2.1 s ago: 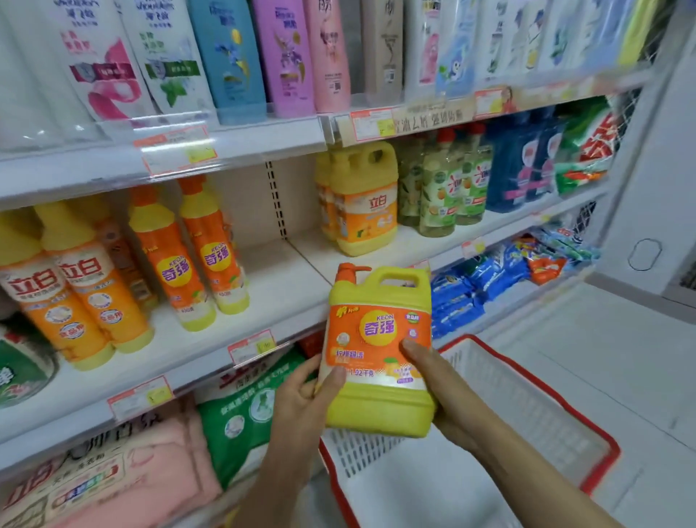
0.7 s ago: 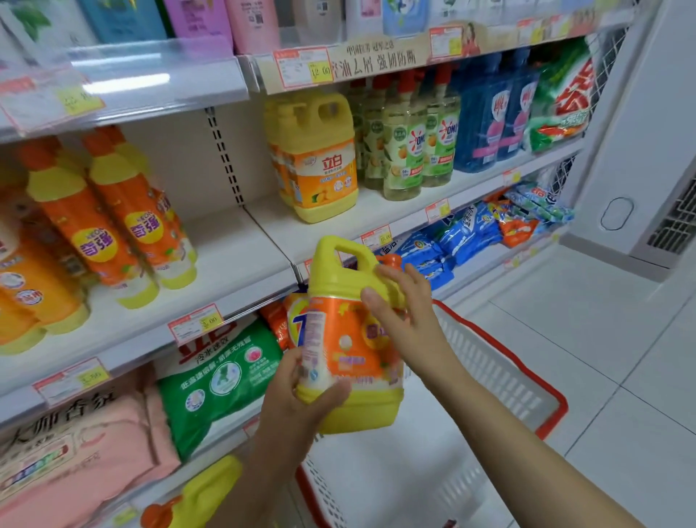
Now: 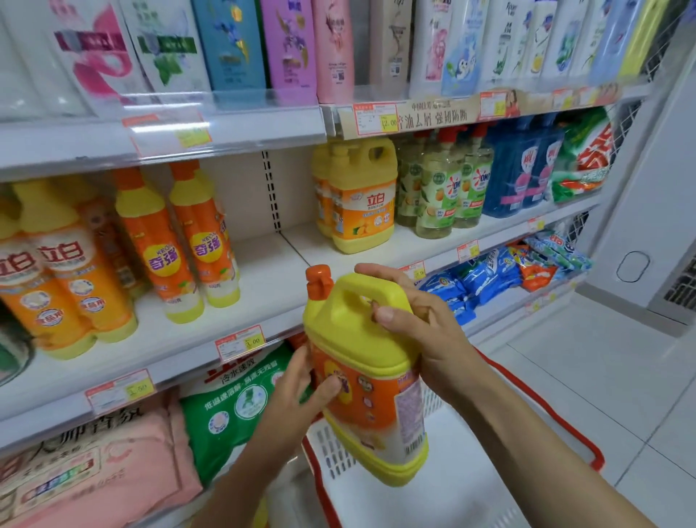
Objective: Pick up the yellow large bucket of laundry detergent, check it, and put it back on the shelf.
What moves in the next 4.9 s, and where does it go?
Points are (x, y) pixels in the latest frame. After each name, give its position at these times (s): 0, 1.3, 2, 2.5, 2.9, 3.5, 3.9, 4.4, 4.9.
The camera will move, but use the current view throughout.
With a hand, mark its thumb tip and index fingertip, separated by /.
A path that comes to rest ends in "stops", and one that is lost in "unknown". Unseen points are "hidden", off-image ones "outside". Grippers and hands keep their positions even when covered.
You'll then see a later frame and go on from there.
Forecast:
large yellow detergent jug with orange pump: (367, 372) (292, 223) (270, 204) (269, 200) (269, 200) (269, 200) (269, 200) (269, 200) hidden
large yellow detergent jug with orange pump: (225, 521) (225, 521) (225, 521) (225, 521) outside (213, 472) (261, 324) (302, 233) (274, 222)
left hand: (350, 384)/(330, 338) (285, 249)/(247, 221) (274, 234)/(237, 211) (239, 330)/(247, 320) outside/(183, 522) (201, 522)/(174, 467) (273, 372)/(230, 328) (297, 252)/(266, 224) (286, 253)/(241, 221)
right hand: (375, 313)/(350, 297) (300, 240)/(321, 200) (281, 229)/(292, 191) (272, 282)/(266, 280) (231, 523)/(226, 485) (211, 437)/(220, 419) (295, 334)/(283, 263) (328, 233)/(330, 182) (291, 239)/(298, 169)

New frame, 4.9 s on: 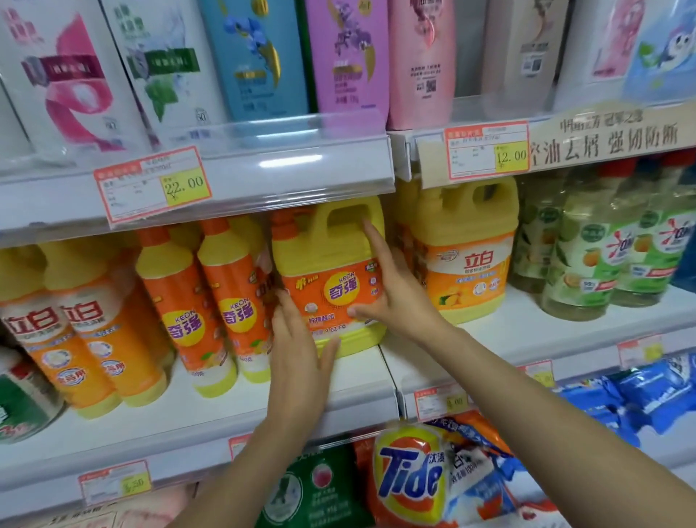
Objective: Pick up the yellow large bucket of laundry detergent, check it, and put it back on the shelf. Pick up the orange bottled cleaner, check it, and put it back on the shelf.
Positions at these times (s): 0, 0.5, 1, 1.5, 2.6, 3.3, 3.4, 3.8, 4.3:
large yellow detergent jug with orange pump: (332, 281) (341, 269) (289, 232) stops
large yellow detergent jug with orange pump: outside outside outside outside (347, 319) (334, 292) (334, 292) (345, 278) (334, 281)
left hand: (338, 328)/(286, 282) (339, 327)/(298, 279) outside outside (339, 350)/(298, 288) (330, 349)/(277, 292) (331, 348)/(274, 292) (343, 335)/(290, 279) (208, 362)/(170, 314)
right hand: (348, 307)/(365, 218) (350, 301)/(378, 225) outside outside (381, 333)/(399, 249) (346, 321)/(393, 222) (346, 335)/(394, 231) (360, 314)/(401, 227) (227, 317)/(266, 279)

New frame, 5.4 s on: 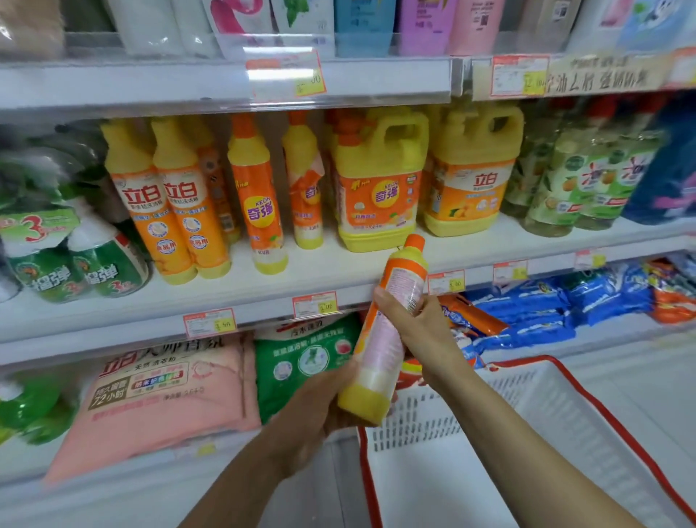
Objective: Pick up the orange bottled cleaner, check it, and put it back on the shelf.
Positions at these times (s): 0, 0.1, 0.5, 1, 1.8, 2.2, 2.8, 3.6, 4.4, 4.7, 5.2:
slim orange and yellow cleaner bottle: (386, 330) (386, 332) (346, 332) (297, 384) outside (300, 527) (300, 527) (300, 527) (300, 527) outside outside
slim orange and yellow cleaner bottle: (257, 198) (257, 198) (257, 198) (257, 198) (257, 198) (257, 198) (272, 201) (276, 362) (218, 490) outside outside
left hand: (357, 360)/(379, 367) (371, 368)/(384, 371) (344, 361)/(348, 340) (311, 421)/(291, 389) outside/(298, 519) (228, 383)/(229, 352) (244, 330)/(233, 286) (278, 400)/(295, 404) (233, 447)/(228, 427) (260, 519)/(251, 504) outside
right hand: (365, 287)/(393, 297) (369, 291)/(385, 299) (358, 307)/(355, 284) (300, 326)/(300, 310) outside/(302, 504) (277, 391)/(276, 380) (263, 235)/(282, 213) (267, 326)/(265, 309) (278, 488)/(271, 448) (302, 521)/(299, 497) outside/(304, 520)

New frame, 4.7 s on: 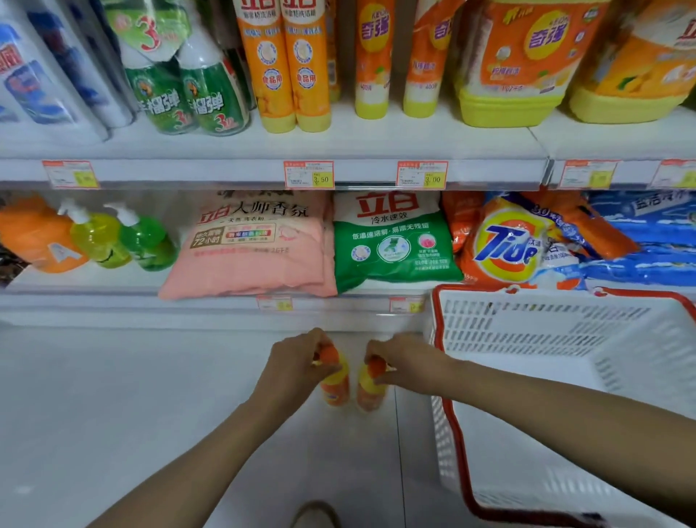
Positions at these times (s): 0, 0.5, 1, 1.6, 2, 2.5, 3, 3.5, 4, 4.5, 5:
slim orange and yellow cleaner bottle: (372, 383) (381, 404) (388, 391) (388, 391) (388, 391) (388, 391) (388, 391) (388, 391) (388, 391) hidden hidden
slim orange and yellow cleaner bottle: (333, 377) (348, 407) (349, 392) hidden hidden hidden hidden hidden hidden hidden hidden
slim orange cleaner bottle with torn label: (430, 46) (430, 46) (430, 46) (422, 22) (452, 46) (489, 152) (555, 247) (476, 336) (466, 337) stops
slim orange and yellow cleaner bottle: (373, 44) (373, 44) (373, 44) (373, 44) (373, 44) (373, 44) (373, 44) (373, 44) (373, 44) (373, 44) (397, 28)
left hand: (337, 362)/(330, 350) (359, 407)/(347, 387) (328, 194)/(327, 163) (345, 197)/(343, 141) (407, 119)/(404, 110) (473, 237)/(456, 211) (504, 329)/(494, 273) (461, 370)/(450, 304) (438, 301)/(439, 272) (361, 199)/(360, 145) (359, 199)/(362, 141)
right hand: (373, 376)/(371, 358) (379, 396)/(374, 376) (404, 156)/(405, 144) (396, 71)/(429, 61) (422, 84)/(425, 112) (538, 113)/(543, 123) (606, 180)/(607, 167) (470, 326)/(483, 315) (463, 336)/(464, 311) (424, 74)/(435, 59) (371, 58)/(395, 77)

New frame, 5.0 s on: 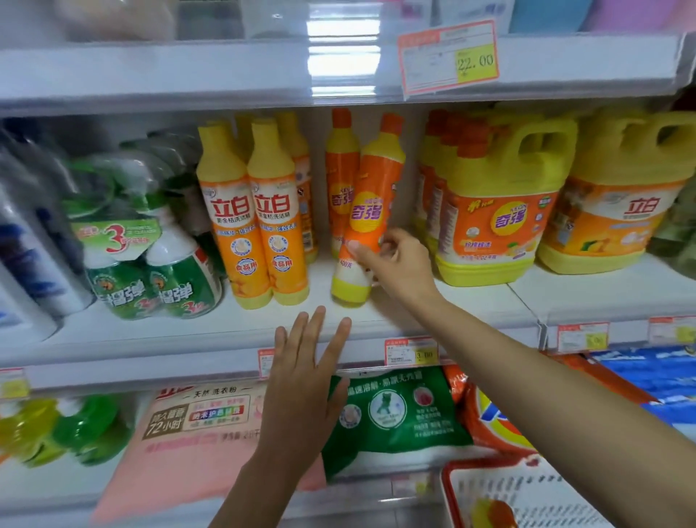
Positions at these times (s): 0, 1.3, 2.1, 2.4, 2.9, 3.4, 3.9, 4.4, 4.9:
slim orange and yellow cleaner bottle: (369, 212) (410, 380) (278, 304) (281, 316) (348, 367) (358, 400) (355, 407) (313, 338) (287, 287)
slim orange and yellow cleaner bottle: (340, 174) (340, 174) (345, 192) (359, 214) (417, 324) (420, 358) (443, 390) (427, 253) (368, 207)
left hand: (345, 379)/(343, 319) (448, 477)/(406, 395) (316, 351)/(286, 321) (331, 357)/(291, 330) (383, 445)/(366, 369) (395, 471)/(371, 391) (396, 470)/(363, 389) (377, 407)/(324, 352) (340, 327)/(293, 300)
right hand: (347, 242)/(371, 251) (425, 362)/(395, 322) (329, 218)/(347, 202) (351, 241)/(362, 227) (423, 333)/(407, 298) (421, 366)/(398, 341) (439, 388)/(392, 360) (377, 298)/(404, 254) (339, 246)/(380, 204)

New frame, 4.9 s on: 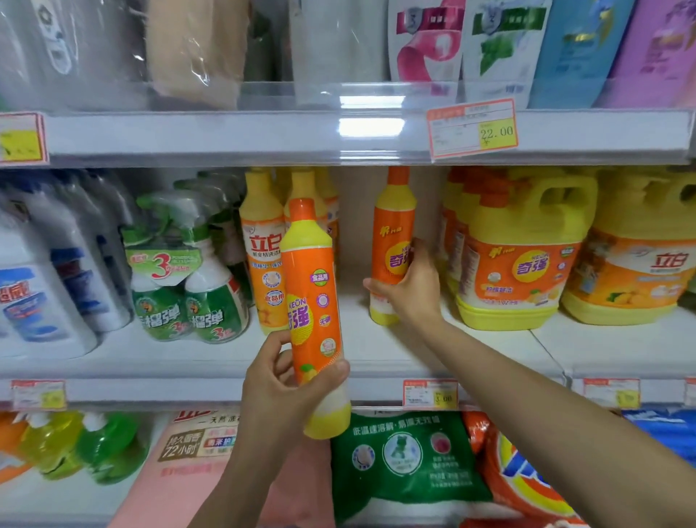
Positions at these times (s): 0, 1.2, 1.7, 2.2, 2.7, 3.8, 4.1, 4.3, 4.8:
slim orange and yellow cleaner bottle: hidden hidden hidden hidden outside (516, 330) (468, 279) (447, 267) (425, 262)
slim orange and yellow cleaner bottle: hidden hidden hidden hidden outside (329, 340) (373, 284) (374, 274) (370, 267)
slim orange and yellow cleaner bottle: (314, 321) (352, 296) (380, 251) (375, 234) (370, 226) stops
slim orange and yellow cleaner bottle: (391, 248) (374, 210) (374, 210) hidden hidden hidden hidden hidden hidden
left hand: (362, 363)/(317, 333) (385, 345)/(342, 309) (360, 392)/(345, 349) (353, 407)/(343, 349) outside (358, 369)/(300, 301) (387, 280)/(360, 227) (385, 250)/(363, 216) (394, 270)/(368, 248)
right hand: (361, 282)/(402, 244) (346, 326)/(354, 293) (379, 276)/(392, 244) (368, 269)/(398, 237) outside (563, 315)/(558, 259) (480, 245)/(481, 213) (452, 212)/(450, 205) (405, 272)/(439, 218)

